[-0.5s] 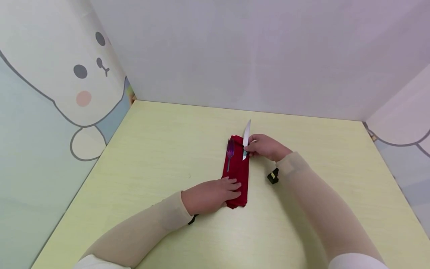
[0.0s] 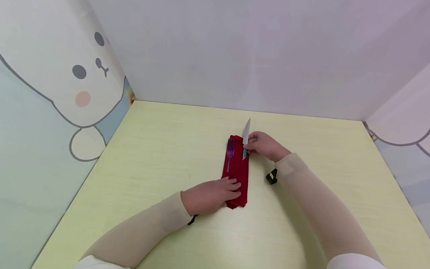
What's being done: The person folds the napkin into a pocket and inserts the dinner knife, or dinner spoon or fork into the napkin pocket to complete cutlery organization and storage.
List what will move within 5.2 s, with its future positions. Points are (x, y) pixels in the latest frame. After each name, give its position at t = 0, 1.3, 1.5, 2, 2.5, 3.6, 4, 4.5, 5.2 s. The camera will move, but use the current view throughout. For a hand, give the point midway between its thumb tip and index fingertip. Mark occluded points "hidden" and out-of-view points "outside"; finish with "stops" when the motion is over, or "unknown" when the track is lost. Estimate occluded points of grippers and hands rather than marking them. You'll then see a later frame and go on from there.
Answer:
dinner knife: (246, 140) (244, 144) (244, 143) (246, 143) (247, 146) (243, 152) (244, 153) (244, 156) (246, 156)
right hand: (246, 145) (247, 128) (248, 126) (250, 124) (251, 128) (246, 132) (247, 137) (247, 145) (252, 149)

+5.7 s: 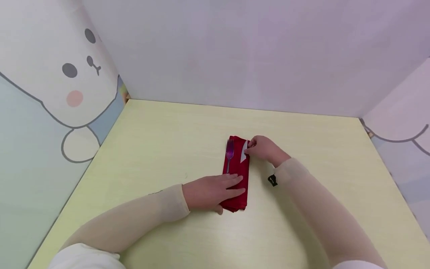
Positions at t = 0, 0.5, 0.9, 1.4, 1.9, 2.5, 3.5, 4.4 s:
left hand: (234, 205) (227, 178) (228, 175) (234, 156) (236, 140) (230, 141) (230, 140) unknown
right hand: (249, 150) (245, 164) (243, 175) (243, 175) (244, 176) (243, 177) (234, 186) unknown

